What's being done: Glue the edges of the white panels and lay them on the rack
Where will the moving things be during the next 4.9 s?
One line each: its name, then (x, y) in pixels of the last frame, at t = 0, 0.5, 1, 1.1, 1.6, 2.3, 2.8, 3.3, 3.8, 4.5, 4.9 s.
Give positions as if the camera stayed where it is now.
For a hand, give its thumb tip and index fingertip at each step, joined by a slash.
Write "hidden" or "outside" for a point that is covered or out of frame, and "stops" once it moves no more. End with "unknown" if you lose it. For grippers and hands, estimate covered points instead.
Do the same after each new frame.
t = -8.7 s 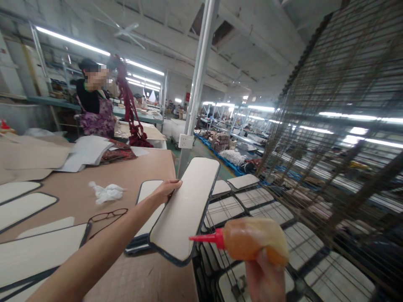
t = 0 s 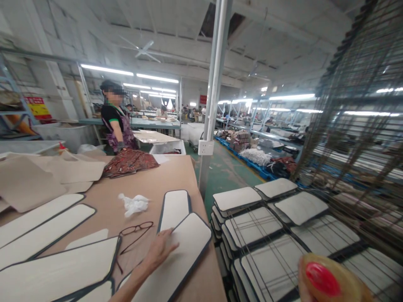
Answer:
glue bottle with red nozzle: hidden (335, 289) (381, 271) outside outside outside outside outside outside outside outside
white panel with dark edging: (169, 263) (165, 277) (204, 281) (221, 291) outside outside (208, 294) (201, 283) (195, 272) (204, 269) (211, 271)
left hand: (177, 245)/(175, 228) (182, 255)/(181, 234) (228, 262)/(227, 263) (247, 274)/(245, 276) outside (265, 267)/(254, 276) (249, 246)/(244, 253) (238, 237)/(233, 245) (229, 229)/(227, 238) (221, 223)/(216, 224) (222, 225)/(216, 225)

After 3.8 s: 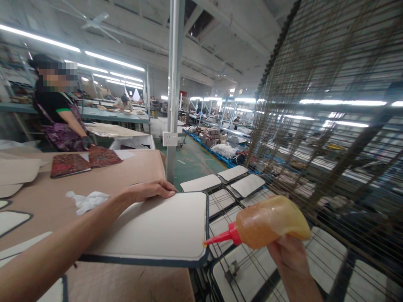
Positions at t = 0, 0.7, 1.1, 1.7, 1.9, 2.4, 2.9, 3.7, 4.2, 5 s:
glue bottle with red nozzle: (269, 222) (271, 221) (266, 216) (246, 211) (242, 212) (236, 215) (236, 220) (233, 225) (239, 226) (240, 231)
white panel with dark edging: (146, 228) (157, 229) (164, 230) (162, 233) (160, 234) (158, 234) (166, 225) (171, 208) (171, 198) (181, 193)
left hand: (177, 195)/(176, 203) (173, 194)/(170, 197) (174, 196)/(171, 199) (170, 195)/(168, 198) (170, 194)/(168, 197) (171, 189)/(169, 192) (175, 181)/(173, 184) (173, 174)/(173, 176) (166, 174)/(169, 174) (165, 177)/(169, 177)
right hand: (277, 227)/(274, 199) (275, 227)/(291, 210) (268, 220)/(284, 207) (249, 215)/(261, 199) (245, 215)/(256, 199) (240, 219)/(250, 201) (240, 223)/(249, 203) (240, 230)/(245, 208) (242, 230)/(251, 211) (242, 235)/(258, 225)

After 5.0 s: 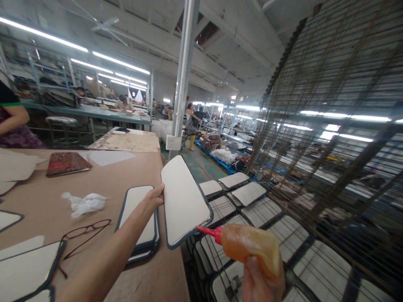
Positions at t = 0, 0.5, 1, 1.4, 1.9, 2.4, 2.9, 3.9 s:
glue bottle with red nozzle: (247, 246) (255, 227) (222, 235) (231, 234) (225, 245) (276, 216) (281, 223) (293, 245)
white panel with dark edging: (183, 200) (191, 202) (200, 204) (211, 202) (185, 215) (162, 229) (167, 233) (169, 231)
right hand: (251, 251)/(267, 240) (264, 233)/(257, 223) (234, 239)/(226, 230) (244, 237)/(234, 227) (239, 248)/(225, 239) (287, 218)/(287, 207) (293, 230)/(290, 213) (306, 256)/(297, 220)

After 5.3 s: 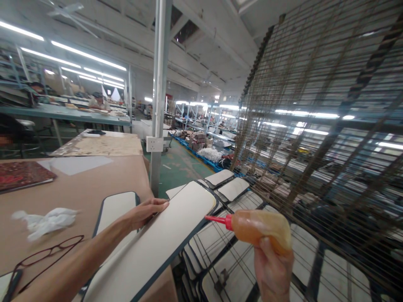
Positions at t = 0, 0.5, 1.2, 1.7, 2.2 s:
glue bottle with red nozzle: (258, 229) (253, 230) (247, 238) (238, 245) (224, 256)
white panel with dark edging: (159, 242) (163, 240) (166, 237) (170, 224) (167, 219)
left hand: (171, 207)/(171, 213) (176, 201)/(173, 210) (183, 193)/(182, 199) (182, 187)/(180, 192) (179, 183)/(176, 187)
right hand: (262, 233)/(272, 221) (257, 235)/(265, 221) (252, 244)/(259, 227) (241, 251)/(251, 232) (227, 266)/(235, 241)

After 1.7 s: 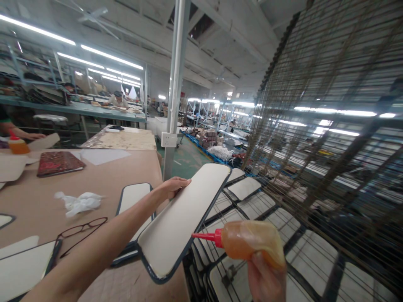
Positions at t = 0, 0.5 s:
glue bottle with red nozzle: (250, 242) (235, 251)
right hand: (253, 248)/(263, 231) (238, 260)/(246, 238)

